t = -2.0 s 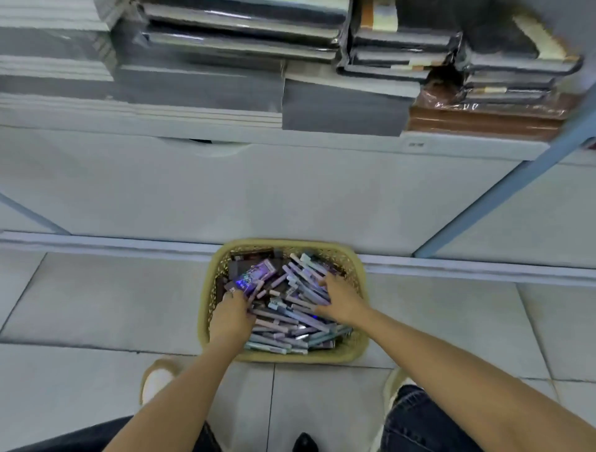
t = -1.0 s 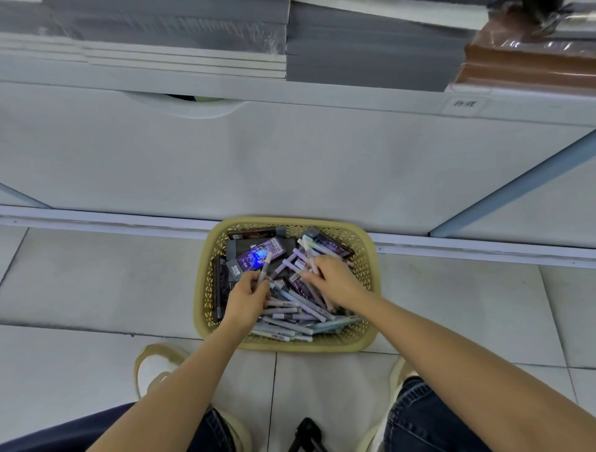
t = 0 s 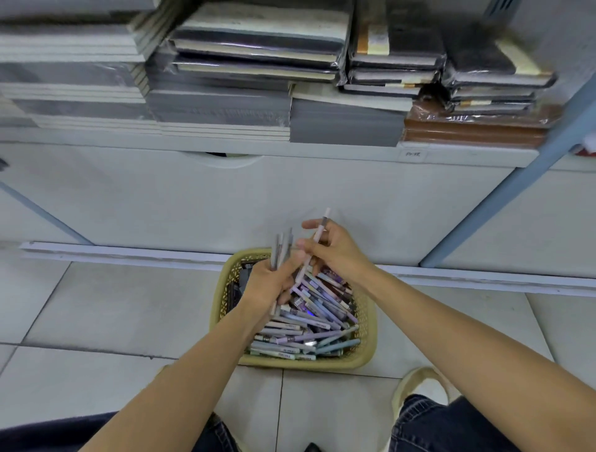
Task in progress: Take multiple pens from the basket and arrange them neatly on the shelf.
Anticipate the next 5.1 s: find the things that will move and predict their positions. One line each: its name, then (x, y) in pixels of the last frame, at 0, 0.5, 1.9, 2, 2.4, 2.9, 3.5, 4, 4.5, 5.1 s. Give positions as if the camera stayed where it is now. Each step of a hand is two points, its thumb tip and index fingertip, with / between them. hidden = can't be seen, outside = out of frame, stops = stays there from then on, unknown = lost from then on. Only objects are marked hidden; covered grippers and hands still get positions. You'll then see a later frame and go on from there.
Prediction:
bunch of gray pens: (278, 270) (262, 182) outside outside outside outside outside outside outside hidden
pale pink pen: (313, 246) (331, 127) outside outside outside outside outside outside hidden hidden
left hand: (303, 251)/(300, 269) (304, 175)/(290, 183) outside outside outside outside outside outside outside unknown
right hand: (298, 241)/(302, 229) (336, 105)/(333, 79) outside outside outside unknown

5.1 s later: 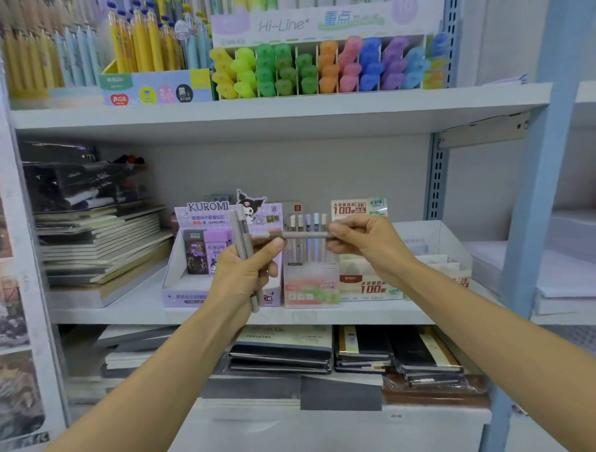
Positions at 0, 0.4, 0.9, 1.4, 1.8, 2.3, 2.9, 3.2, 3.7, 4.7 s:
bunch of gray pens: (246, 258) (263, 247) (269, 261) (261, 270) (263, 273) (278, 273) hidden hidden hidden hidden
gray pen: (298, 235) (305, 264) (322, 213) (313, 238) stops
gray pen: hidden hidden hidden hidden hidden (287, 269) (326, 236) (321, 235) stops
gray pen: hidden hidden hidden hidden hidden hidden (259, 264) (258, 264) (267, 269) (292, 240)
left hand: (282, 242)/(283, 235) (305, 241)/(295, 242) (274, 244)/(288, 248) (272, 248)/(285, 249) (273, 251)/(289, 252) (291, 249)/(307, 255) (261, 247)/(267, 252) (261, 249)/(267, 252) (269, 259)/(279, 259) (291, 242)/(294, 235)
right hand: (331, 230)/(326, 229) (320, 221)/(313, 224) (347, 175)/(343, 177) (315, 215)/(316, 215) (310, 220)/(310, 218) (299, 224)/(289, 222) (330, 206)/(328, 207) (319, 209)/(317, 211) (312, 217)/(318, 214) (324, 268)/(324, 264)

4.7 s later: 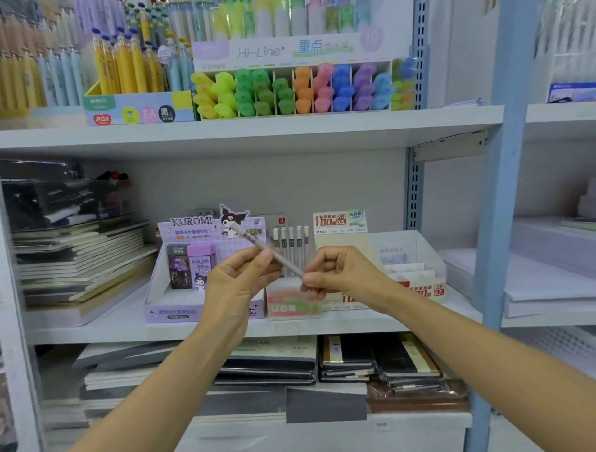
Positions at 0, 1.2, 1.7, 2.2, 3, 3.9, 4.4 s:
gray pen: (272, 253) (308, 248) (306, 249) (301, 268) hidden hidden hidden
left hand: (270, 254)/(274, 247) (283, 308)/(289, 265) (284, 309)/(290, 264) outside/(261, 434) outside outside outside
right hand: (303, 279)/(304, 275) (307, 229)/(309, 229) (305, 229)/(307, 224) (270, 399)/(268, 409) outside outside outside

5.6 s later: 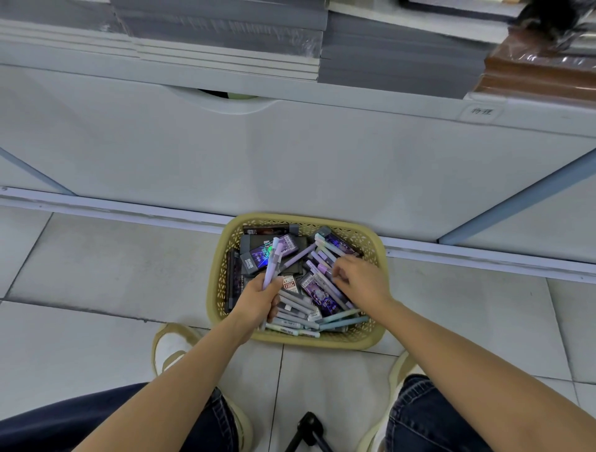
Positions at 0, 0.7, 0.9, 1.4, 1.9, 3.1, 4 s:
bunch of pastel pens: (271, 275) (273, 275) (272, 269) (284, 209) (261, 197) hidden hidden
light blue pen: hidden hidden hidden (316, 205) (324, 166) hidden hidden
left hand: (281, 277)/(283, 283) (283, 280)/(279, 290) (283, 273)/(278, 285) (313, 204)/(298, 229) (288, 201)/(286, 217) unknown
right hand: (331, 277)/(332, 271) (321, 289)/(325, 281) (318, 268)/(323, 270) (299, 179)/(295, 184) (371, 120)/(352, 127) unknown

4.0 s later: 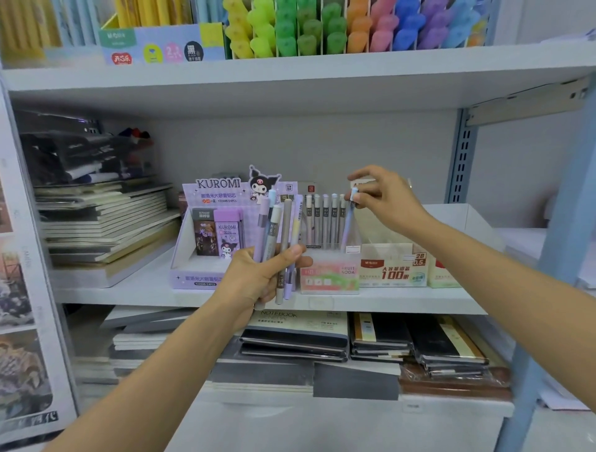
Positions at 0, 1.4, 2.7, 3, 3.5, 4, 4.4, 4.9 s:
bunch of pastel pens: (276, 247) (263, 249) (274, 243) (269, 246) (265, 247) (272, 248) (285, 247) (254, 244)
light blue pen: (349, 218) (339, 226) stops
purple and yellow pen: (293, 244) (332, 271) (355, 207) (343, 220) (340, 221) (345, 229) stops
gray pen: hidden hidden (286, 266) (282, 251) (284, 251) (291, 250) (319, 238) (302, 250)
left hand: (298, 246)/(302, 252) (289, 238)/(295, 248) (296, 239)/(285, 255) (293, 239)/(289, 251) (291, 242)/(289, 254) (298, 242)/(294, 257) (319, 254)/(313, 262) (293, 241)/(291, 241)
right hand: (354, 192)/(350, 183) (347, 293)/(336, 281) (366, 183)/(366, 175) (351, 197)/(347, 190) (341, 192)/(340, 185) (344, 191)/(341, 182) (324, 218)/(320, 214) (335, 276)/(332, 268)

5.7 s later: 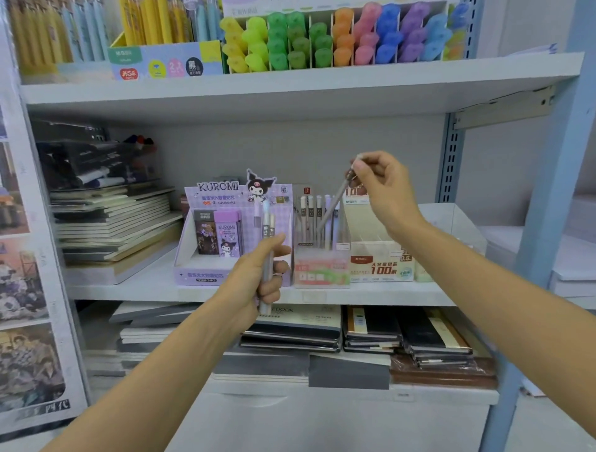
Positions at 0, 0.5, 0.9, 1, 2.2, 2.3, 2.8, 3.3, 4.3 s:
gray pen: (336, 199) (324, 221) (319, 223) (319, 225) hidden hidden hidden hidden hidden
pale pink pen: hidden hidden hidden hidden (321, 214) (317, 219) (312, 220) (310, 221) hidden
light blue pen: hidden hidden hidden hidden (266, 236) (265, 237) (271, 241) (277, 240) (313, 210)
left hand: (284, 237)/(290, 253) (277, 248)/(288, 254) (281, 246)/(282, 253) (282, 246)/(284, 252) (265, 237)/(282, 242) (264, 238)/(282, 242) (270, 245)/(286, 245) (275, 247)/(291, 247) (275, 248)/(286, 261)
right hand: (357, 165)/(352, 164) (330, 196)/(326, 193) (322, 200)/(320, 194) (320, 204)/(318, 197) (331, 191)/(333, 190) (323, 197)/(325, 195) (313, 200)/(313, 191) (311, 194)/(311, 190) (328, 187)/(327, 180)

